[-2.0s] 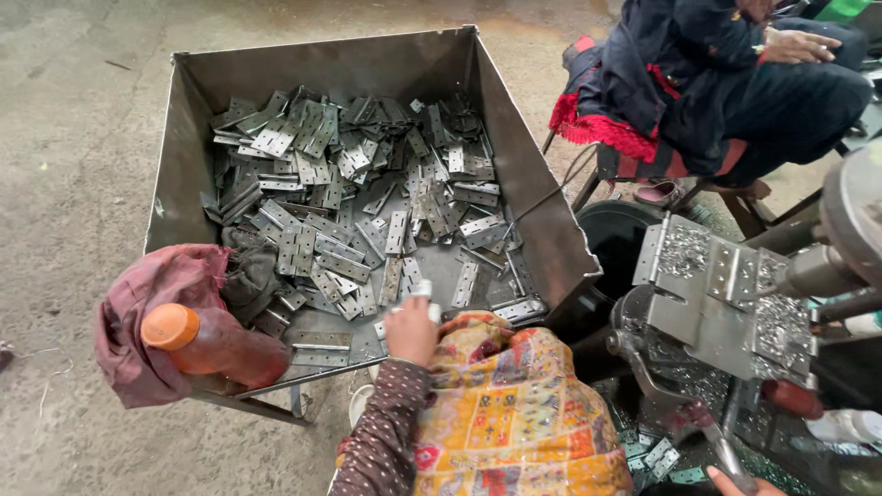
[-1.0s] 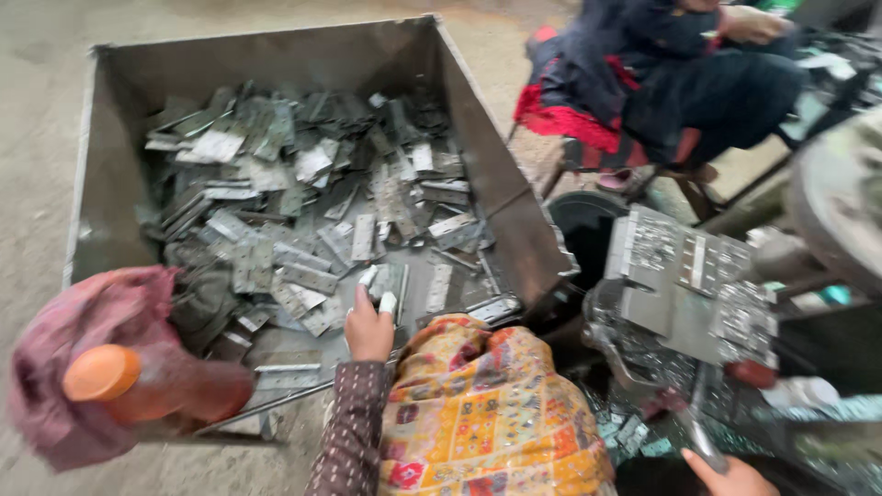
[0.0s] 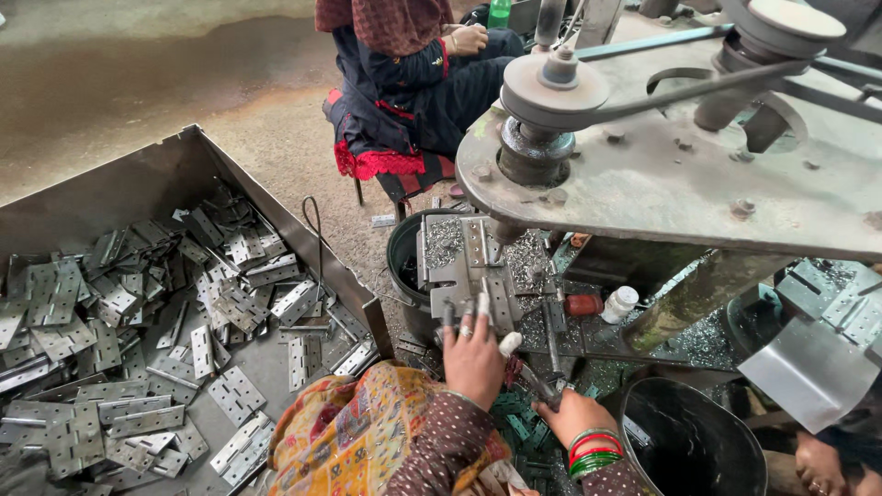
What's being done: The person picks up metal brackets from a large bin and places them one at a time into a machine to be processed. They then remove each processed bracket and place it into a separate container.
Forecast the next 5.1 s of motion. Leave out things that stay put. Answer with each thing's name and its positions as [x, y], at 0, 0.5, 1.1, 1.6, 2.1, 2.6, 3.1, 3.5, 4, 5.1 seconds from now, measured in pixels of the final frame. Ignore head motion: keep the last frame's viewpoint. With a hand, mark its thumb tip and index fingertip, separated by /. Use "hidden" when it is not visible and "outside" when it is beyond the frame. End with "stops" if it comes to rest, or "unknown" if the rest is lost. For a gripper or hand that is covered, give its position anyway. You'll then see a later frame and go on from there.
steel hinge bracket: [482, 244] [479, 235] [478, 217] [472, 220] [472, 220] [472, 220] [472, 220] [472, 220] [471, 221] hidden
steel hinge bracket: [489, 300] [484, 280] [481, 269] [483, 265] [485, 266] [483, 276] [482, 274] [484, 266] [480, 264] [480, 244]
left hand: [491, 341]/[483, 319] [491, 310]/[486, 296] [472, 291]/[471, 284] [491, 298]/[487, 291] [491, 302]/[486, 298] [488, 375]/[490, 338] [493, 322]/[486, 305] [485, 299]/[482, 294] [482, 292]/[481, 292] [485, 284]/[481, 289]
right hand: [534, 405]/[564, 405] [533, 405]/[562, 407] [532, 415]/[553, 417] [534, 409]/[560, 412] [534, 398]/[558, 400] [535, 399]/[558, 411] [531, 400]/[558, 403] [531, 410]/[558, 416] [533, 408]/[553, 413] [532, 417]/[551, 424]

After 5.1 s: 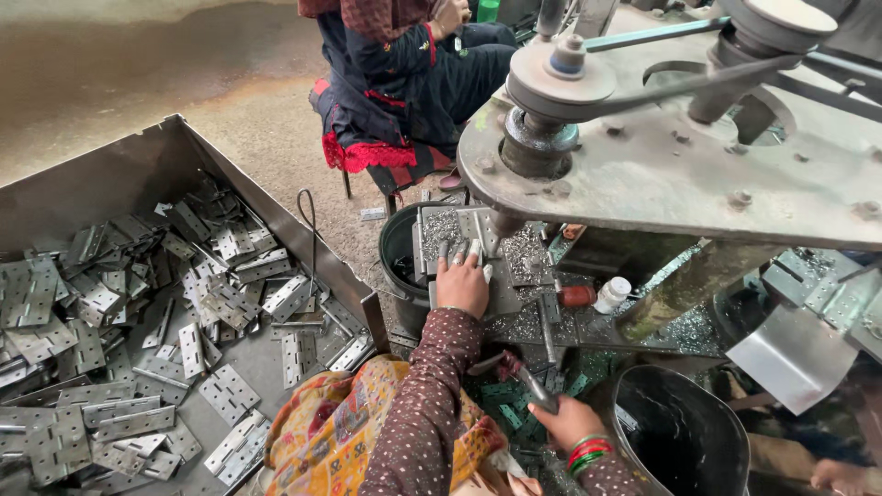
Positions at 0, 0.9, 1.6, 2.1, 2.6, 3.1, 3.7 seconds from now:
steel hinge bracket: [477, 234] [471, 269] [483, 268] [481, 262] [476, 251] [477, 243] [468, 232]
left hand: [482, 274]/[479, 279] [485, 304]/[486, 290] [490, 298]/[482, 284] [487, 294]/[483, 287] [482, 283]/[478, 280] stops

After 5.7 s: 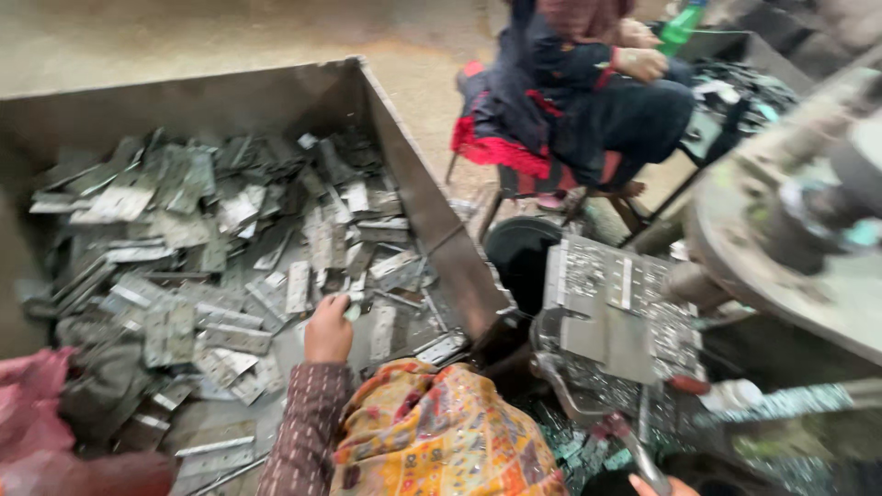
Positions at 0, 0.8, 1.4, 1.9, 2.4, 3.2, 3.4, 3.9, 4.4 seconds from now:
steel hinge bracket: [626, 282] [626, 282] [622, 282] [622, 279] [619, 262] [626, 264] hidden hidden hidden
steel hinge bracket: [351, 295] [630, 344] [620, 333] [619, 328] [617, 308] [623, 309] [623, 298] [626, 294] [625, 287]
metal machine lever handle: [642, 459] [625, 454] [622, 462] [616, 469] [614, 467] [625, 468] [610, 474] [624, 474] [623, 461]
left hand: [342, 317]/[349, 298] [630, 399]/[636, 373] [614, 369]/[608, 355] [614, 363]/[609, 355] [615, 346]/[606, 337] [614, 347]/[607, 343] [612, 340]/[605, 338] [619, 336]/[609, 335] [617, 332]/[608, 334]
right hand: [627, 470]/[642, 480] [617, 471]/[641, 481] [613, 476]/[639, 489] [606, 480]/[619, 495] [607, 475]/[622, 491] [613, 485]/[630, 495] [601, 483]/[620, 489] [612, 488]/outside [610, 479]/[623, 495]

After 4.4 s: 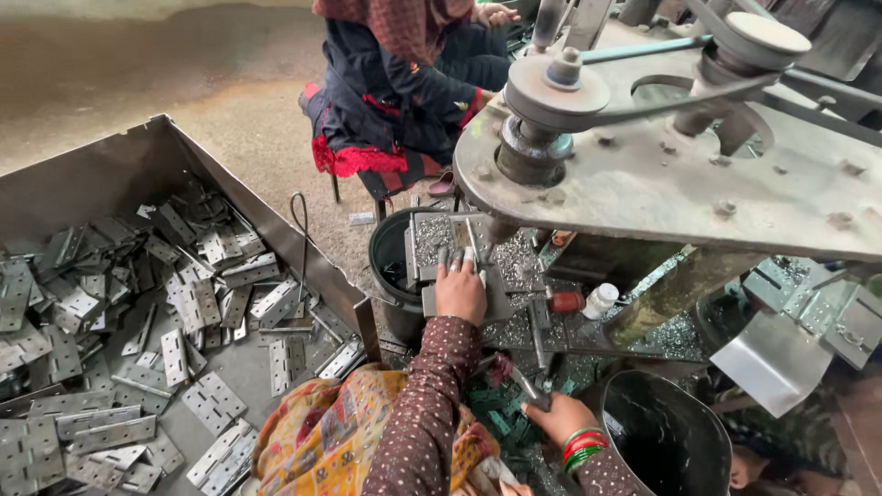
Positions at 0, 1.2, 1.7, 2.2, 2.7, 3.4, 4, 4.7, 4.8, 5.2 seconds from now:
steel hinge bracket: [470, 241] [490, 279] [480, 287] [480, 279] [478, 281] [475, 279] [474, 267] [473, 247] stops
left hand: [476, 283]/[473, 287] [497, 314]/[494, 303] [485, 338]/[475, 324] [488, 314]/[482, 308] [486, 315]/[480, 307] [481, 309]/[476, 309] [480, 301]/[474, 307] [477, 289]/[475, 291] [478, 287]/[477, 289] [466, 331]/[463, 323]

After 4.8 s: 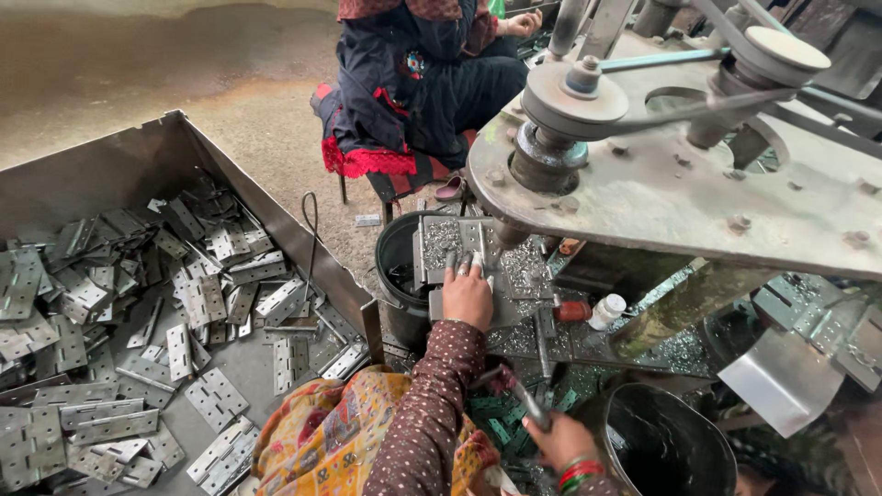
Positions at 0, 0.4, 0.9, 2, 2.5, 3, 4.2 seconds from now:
steel hinge bracket: [179, 351] [179, 351] [179, 351] [195, 350] [206, 349] [219, 368] [489, 300]
metal machine lever handle: [532, 406] [531, 400] [551, 376] [542, 378] [544, 381] [549, 386] [544, 398]
left hand: [482, 288]/[480, 290] [469, 331]/[466, 324] [248, 392]/[233, 377] [219, 369]/[200, 359] [219, 383]/[195, 367] [223, 395]/[216, 374] [493, 334]/[478, 311]
right hand: [524, 422]/[542, 423] [526, 416]/[546, 426] [459, 402]/[483, 395] [401, 387]/[426, 383] [405, 387]/[428, 384] [435, 392]/[454, 390] [537, 415]/[564, 417]

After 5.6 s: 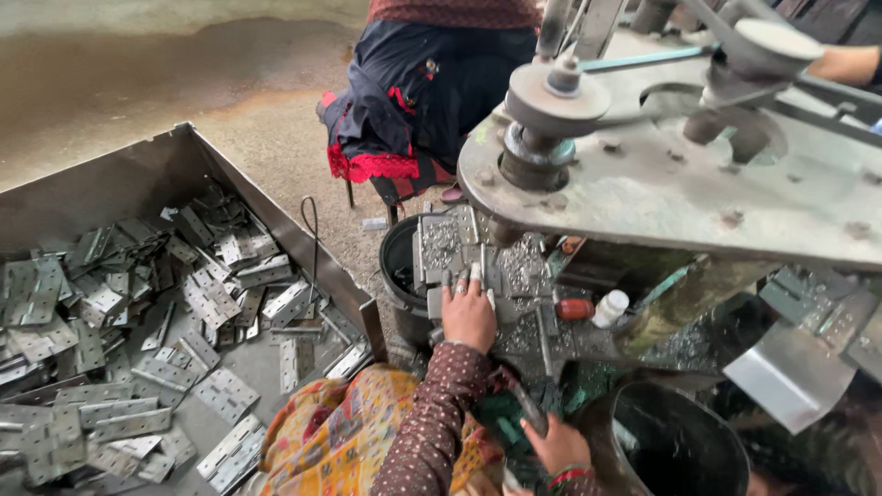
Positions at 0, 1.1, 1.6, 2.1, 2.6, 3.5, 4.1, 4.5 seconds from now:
steel hinge bracket: [480, 266] [482, 256] [479, 245] [493, 315] [471, 291] [481, 280] [482, 270] [486, 265]
metal machine lever handle: [531, 409] [532, 412] [531, 412] [536, 389] [540, 390] [537, 400] [541, 395] [537, 407]
left hand: [485, 299]/[481, 294] [484, 291]/[483, 293] [483, 278]/[481, 282] [493, 342]/[488, 327] [492, 308]/[492, 300] [491, 314]/[484, 307] [491, 304]/[486, 302] [491, 306]/[486, 306]

